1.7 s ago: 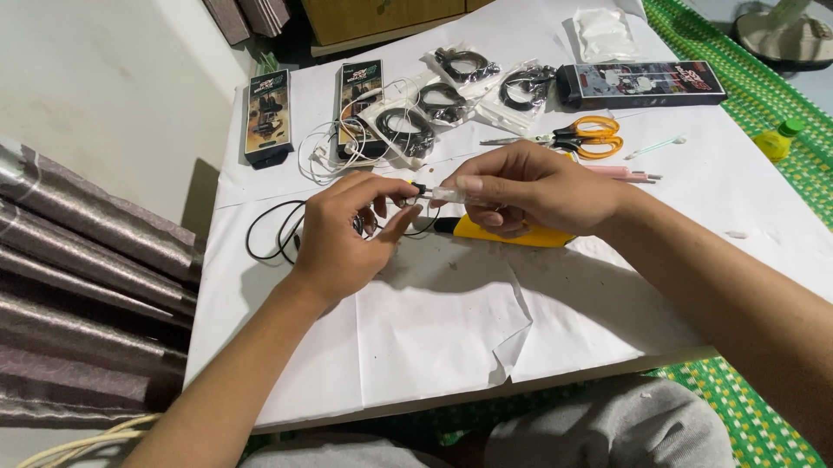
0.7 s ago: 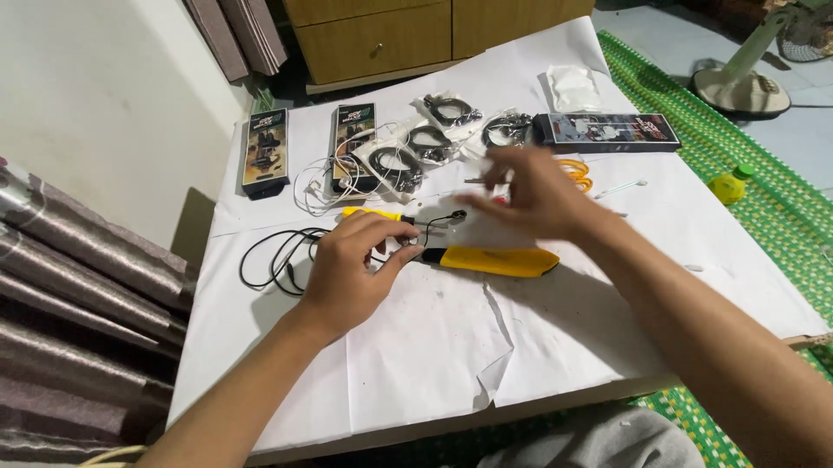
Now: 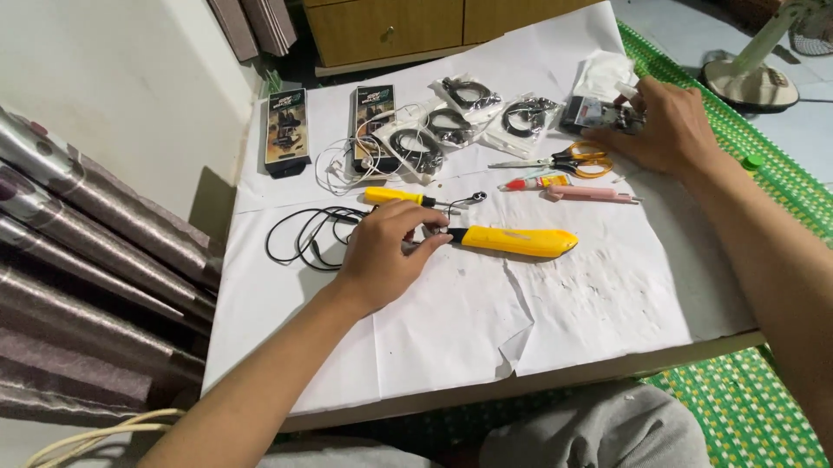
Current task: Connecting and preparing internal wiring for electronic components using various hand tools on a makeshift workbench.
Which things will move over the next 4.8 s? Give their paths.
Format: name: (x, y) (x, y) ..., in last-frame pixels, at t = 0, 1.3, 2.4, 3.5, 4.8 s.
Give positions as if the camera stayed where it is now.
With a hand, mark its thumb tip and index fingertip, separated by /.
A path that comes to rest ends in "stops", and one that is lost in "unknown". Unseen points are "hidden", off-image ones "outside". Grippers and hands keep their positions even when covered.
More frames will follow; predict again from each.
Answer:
black wired earphones: (320, 234) (324, 241) (330, 240) (333, 240) (344, 245)
black box with white earphones pictured: (612, 117) (517, 303) stops
small translucent white tube: (627, 91) (488, 217) (463, 226) (466, 236) (511, 252)
left hand: (444, 240)/(445, 224) (448, 225)/(447, 212) (451, 227)/(454, 214) (453, 227)/(461, 224) (464, 293)/(471, 277)
right hand: (590, 137)/(634, 110) (487, 219)/(485, 230) (461, 240)/(479, 238) (469, 247)/(478, 247) (512, 253)/(490, 243)

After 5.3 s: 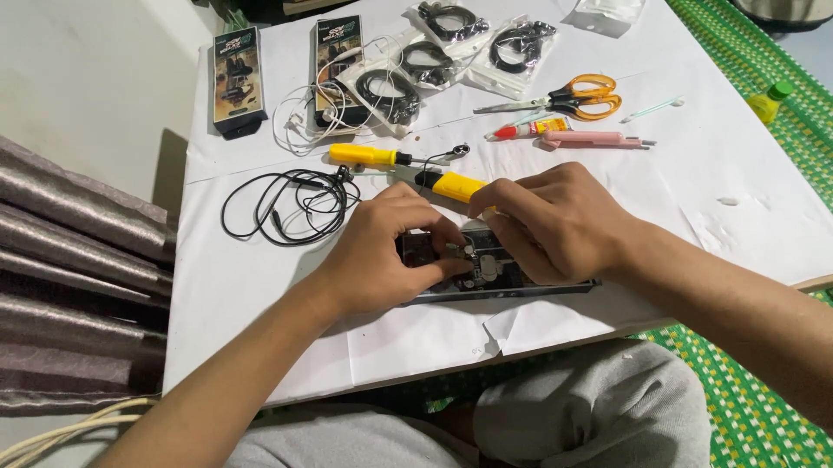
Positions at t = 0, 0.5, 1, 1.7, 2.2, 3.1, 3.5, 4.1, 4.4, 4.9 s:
black wired earphones: (297, 205) (296, 205) (296, 204) (296, 205) (295, 205) (295, 214) (280, 224) (265, 234) (263, 227) (265, 221)
small translucent white tube: (489, 213) hidden hidden hidden hidden (540, 133) (519, 147) (524, 168) stops
left hand: (460, 268)/(460, 245) (458, 265)/(461, 243) (461, 263)/(461, 242) (460, 266)/(460, 243) (461, 263)/(461, 241) (458, 234)/(453, 230) (419, 184)/(425, 188) (394, 187)/(396, 193) (369, 171)/(368, 172) (375, 169)/(372, 170)
right hand: (499, 211)/(471, 206) (492, 215)/(478, 217) (492, 211)/(481, 215) (494, 211)/(473, 217) (489, 213)/(478, 222) (528, 138)/(538, 126) (516, 162)/(542, 163) (559, 96)/(585, 83) (526, 141)/(555, 118) (525, 109)/(551, 120)

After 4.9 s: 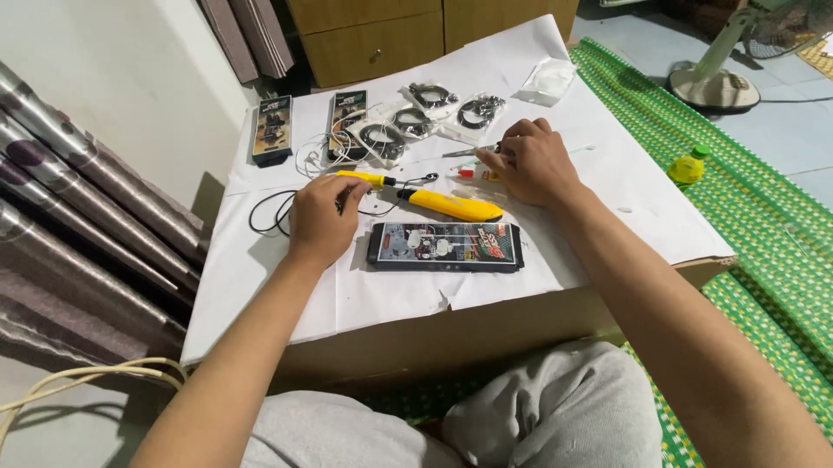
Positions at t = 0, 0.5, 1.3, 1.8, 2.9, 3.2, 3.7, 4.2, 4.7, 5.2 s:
pink pen-shaped tool: hidden hidden (445, 129) (452, 135) (439, 148) (436, 149) (436, 154) (436, 155) (435, 157) (441, 153)
left hand: (364, 182)/(362, 185) (361, 184)/(358, 188) (348, 186)/(348, 184) (379, 163)/(379, 157) (396, 158)/(403, 147) (398, 158)/(399, 145) (410, 174)/(402, 150) (411, 176)/(400, 147) (406, 179)/(401, 152) (404, 181)/(404, 155)
right hand: (480, 155)/(502, 165) (482, 133)/(506, 144) (453, 120)/(446, 133) (433, 136)/(468, 157) (428, 144)/(461, 165) (426, 146)/(458, 167) (421, 152)/(456, 169) (421, 153)/(451, 171) (418, 156)/(453, 172) (423, 152)/(448, 161)

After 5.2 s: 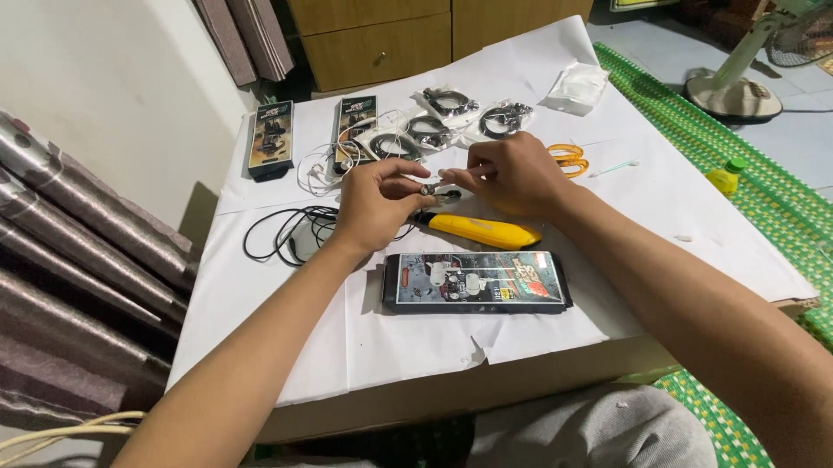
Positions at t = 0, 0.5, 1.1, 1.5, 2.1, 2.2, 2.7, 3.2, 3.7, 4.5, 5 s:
left hand: (430, 205)/(431, 175) (433, 193)/(435, 175) (427, 184)/(434, 176) (431, 185)/(435, 171) (433, 198)/(438, 174) (432, 197)/(437, 174) (434, 191)/(433, 173) stops

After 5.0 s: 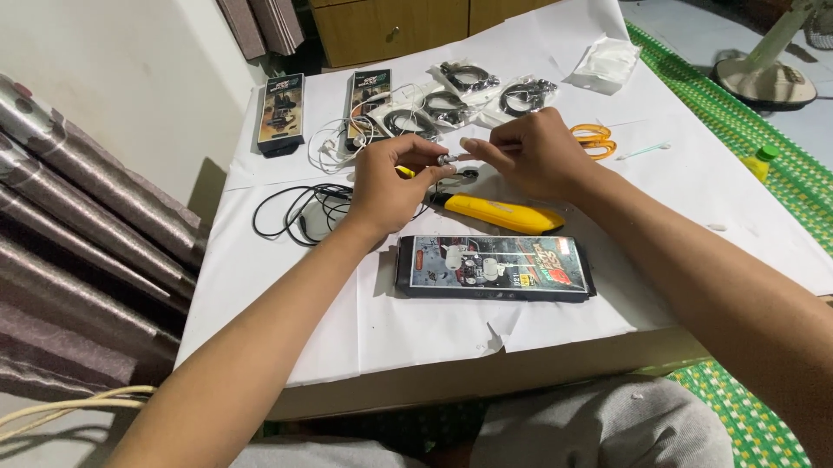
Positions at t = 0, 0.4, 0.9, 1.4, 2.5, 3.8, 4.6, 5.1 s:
pink pen-shaped tool: (495, 152) (494, 150) (496, 153) (504, 149) (503, 142) (507, 144) (510, 146) (510, 150)
right hand: (471, 142)/(500, 168) (467, 148)/(487, 173) (468, 152)/(496, 177) (472, 148)/(503, 172) (471, 155)/(489, 155) (474, 152)/(494, 163) (475, 151)/(497, 170) (477, 161)/(500, 175)

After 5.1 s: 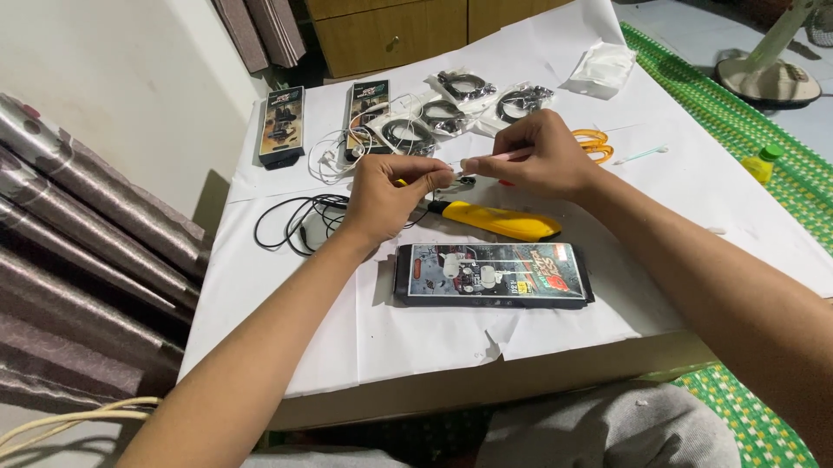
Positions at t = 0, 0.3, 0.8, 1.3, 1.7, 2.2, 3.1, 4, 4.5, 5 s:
left hand: (456, 173)/(450, 167) (456, 177)/(452, 169) (452, 167)/(446, 163) (452, 172)/(441, 142) (450, 173)/(438, 133) (444, 166)/(438, 124) (454, 173)/(451, 155) (449, 168)/(449, 162) (455, 176)/(453, 169) (459, 178)/(451, 171)

